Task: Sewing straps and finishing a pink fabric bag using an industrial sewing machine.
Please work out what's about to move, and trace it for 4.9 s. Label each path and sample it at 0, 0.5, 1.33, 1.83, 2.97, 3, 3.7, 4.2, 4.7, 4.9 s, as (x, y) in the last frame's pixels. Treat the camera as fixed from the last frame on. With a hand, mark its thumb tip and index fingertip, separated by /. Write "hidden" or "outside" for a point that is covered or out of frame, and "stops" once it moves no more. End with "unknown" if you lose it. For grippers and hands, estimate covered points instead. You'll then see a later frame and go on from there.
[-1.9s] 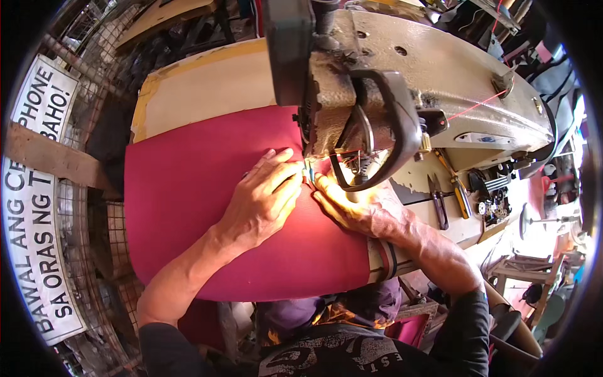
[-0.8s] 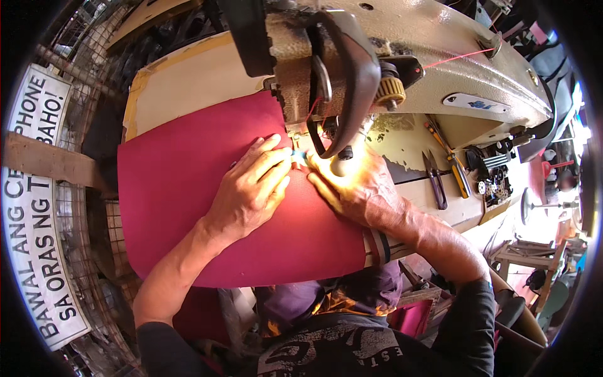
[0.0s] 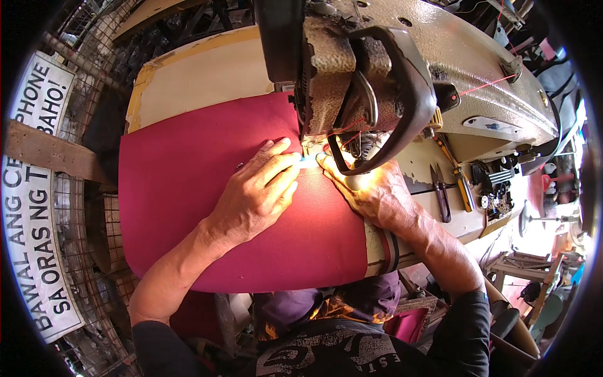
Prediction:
pink fabric bag panel: (240, 193) (242, 193) (238, 199) (241, 199) (249, 199) (249, 199) (251, 200) (246, 200) stops
red, white and blue striped strap: (389, 245) (391, 243) (390, 240) (382, 219) (382, 223) (381, 224) (378, 225) (376, 223) (374, 220) (376, 242)
left hand: (291, 185)/(299, 169) (289, 184)/(298, 168) (294, 185)/(303, 162) (292, 188)/(300, 161) (291, 180)/(303, 157) (290, 179)/(302, 156) (289, 176)/(302, 152) (293, 183)/(304, 160) stops
right hand: (339, 181)/(329, 176) (341, 180)/(337, 179) (336, 177)/(339, 171) (341, 161)/(355, 161) (466, 187)/(484, 166) (467, 188)/(487, 168) (475, 188)/(481, 172) (473, 191)/(481, 174) (418, 198)/(413, 181) (342, 185)/(332, 165)

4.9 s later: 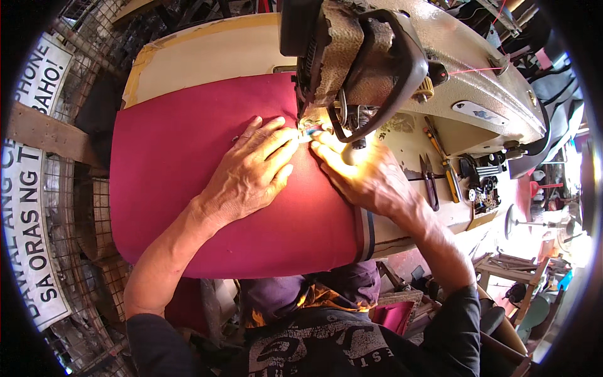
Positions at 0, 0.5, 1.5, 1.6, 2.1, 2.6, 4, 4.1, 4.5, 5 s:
pink fabric bag panel: (237, 177) (238, 175) (235, 174) (238, 172) (236, 174) (236, 176) (237, 176) (236, 177) (241, 184) (282, 201)
red, white and blue striped strap: (366, 226) (366, 222) (368, 209) (370, 209) (369, 202) (368, 203) (365, 204) (366, 204) (375, 204) (403, 163)
left hand: (286, 166)/(298, 141) (272, 163)/(291, 139) (278, 175)/(291, 138) (279, 174)/(293, 137) (276, 167)/(294, 133) (275, 167)/(291, 132) (279, 169)/(292, 134) (279, 168)/(294, 133) (280, 163)/(291, 128) (302, 164)/(291, 126)
right hand: (334, 169)/(324, 149) (332, 166)/(327, 153) (333, 160)/(326, 151) (332, 159)/(327, 149) (485, 183)/(493, 154) (536, 104)/(534, 93) (530, 144)/(544, 143) (521, 154)/(521, 148) (419, 248)/(404, 248) (372, 256)/(395, 223)

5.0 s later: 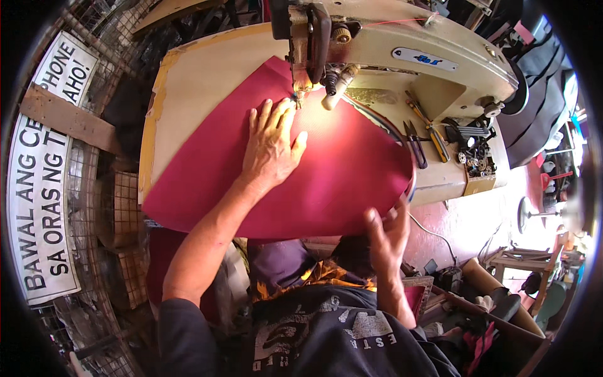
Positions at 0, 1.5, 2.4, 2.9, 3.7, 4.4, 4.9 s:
pink fabric bag panel: (287, 165) (319, 161) (317, 156) (318, 157) (319, 152) stops
red, white and blue striped strap: (391, 130) (289, 103) (290, 100) (291, 98) (289, 94) (288, 87) (289, 86)
left hand: (305, 137)/(294, 106) (299, 145)/(296, 119) (296, 150)/(300, 120) (296, 148)/(298, 118) (294, 146)/(298, 110) (294, 138)/(294, 106) (297, 136)/(296, 103)
right hand: (369, 210)/(390, 184) (317, 138)/(309, 118) (325, 125)/(324, 121) (318, 138)/(311, 118) (350, 145)/(348, 121) (509, 51)/(510, 59) (509, 52)/(510, 60)

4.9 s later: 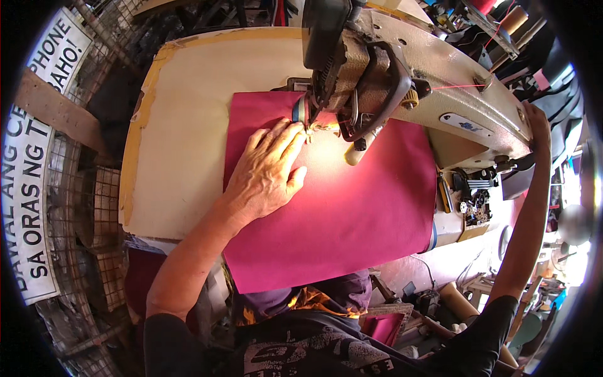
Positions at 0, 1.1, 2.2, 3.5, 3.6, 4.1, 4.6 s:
pink fabric bag panel: (325, 188) (332, 188) (345, 168) (336, 158) stops
red, white and blue striped strap: (300, 109) (295, 117) (271, 136) (295, 143) (271, 140) (208, 123) (186, 111)
black sewing machine handwheel: (530, 137) (537, 150) stops
left hand: (300, 168)/(305, 131) (279, 132)/(286, 107) (267, 93)/(258, 80) (288, 173)/(290, 137) (274, 158)/(266, 121) (199, 131)/(211, 96) (287, 160)/(304, 144)
right hand: (527, 99)/(525, 106) (383, 257)/(371, 238) (371, 114)/(369, 97) (309, 183)/(313, 152) (309, 184)/(314, 151) (311, 183)/(315, 150) (310, 186)/(315, 158)

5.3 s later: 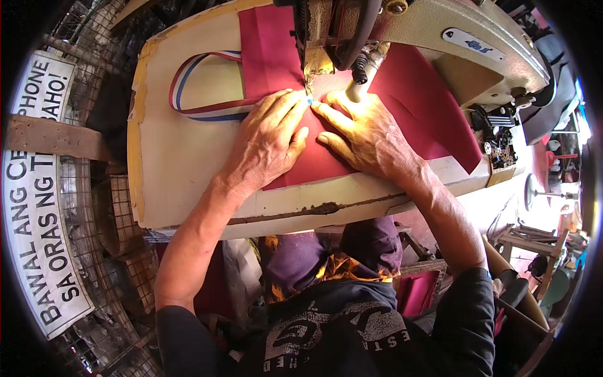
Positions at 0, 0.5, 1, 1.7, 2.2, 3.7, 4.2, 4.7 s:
pink fabric bag panel: (344, 108) (339, 103) (347, 99) (342, 99) (348, 96) (260, 100) (259, 89) (261, 91)
red, white and blue striped strap: (176, 99) (173, 98) (176, 98) (173, 98) (178, 96) (343, 189) (320, 183) (318, 186)
left hand: (299, 129)/(307, 98) (298, 125)/(301, 90) (302, 121)/(302, 81) (303, 121)/(301, 83) (298, 111)/(299, 72) (289, 134)/(285, 113) (288, 128)/(301, 99) (287, 143)/(308, 111)
right hand: (324, 139)/(321, 107) (346, 144)/(343, 107) (544, 45)/(537, 32) (549, 80)/(546, 57) (552, 106)/(556, 105) (371, 137)/(370, 110) (318, 126)/(331, 122) (341, 106)/(343, 103)

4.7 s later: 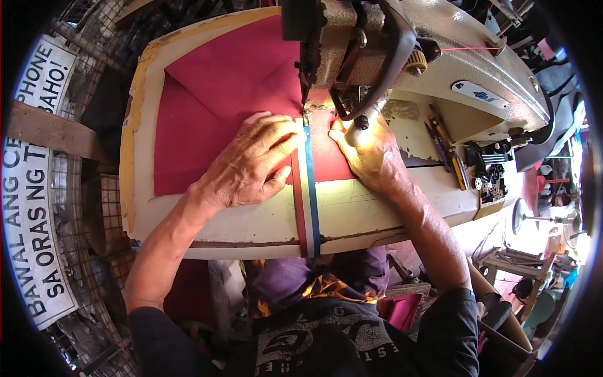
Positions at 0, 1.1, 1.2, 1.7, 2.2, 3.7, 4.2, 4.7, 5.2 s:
pink fabric bag panel: (259, 113) (262, 109) (261, 108) (260, 107) (258, 109) (252, 105) (253, 104) (253, 170) (265, 174)
red, white and blue striped strap: (308, 212) (309, 208) (310, 207) (311, 207) (310, 208) (313, 208) (311, 211) (353, 194) (379, 203)
left hand: (281, 168)/(305, 138) (294, 168)/(298, 127) (295, 168)/(300, 126) (297, 167)/(300, 124) (296, 167)/(300, 124) (301, 157)/(298, 110) (294, 151)/(295, 107) (294, 204)/(279, 159) (294, 169)/(289, 124)
right hand: (338, 135)/(340, 132) (355, 105)/(352, 84) (358, 118)/(351, 102) (324, 118)/(324, 108) (328, 124)/(331, 110) (545, 125)/(545, 113) (552, 118)/(555, 104) (551, 113)/(548, 109) (552, 115)/(550, 110)

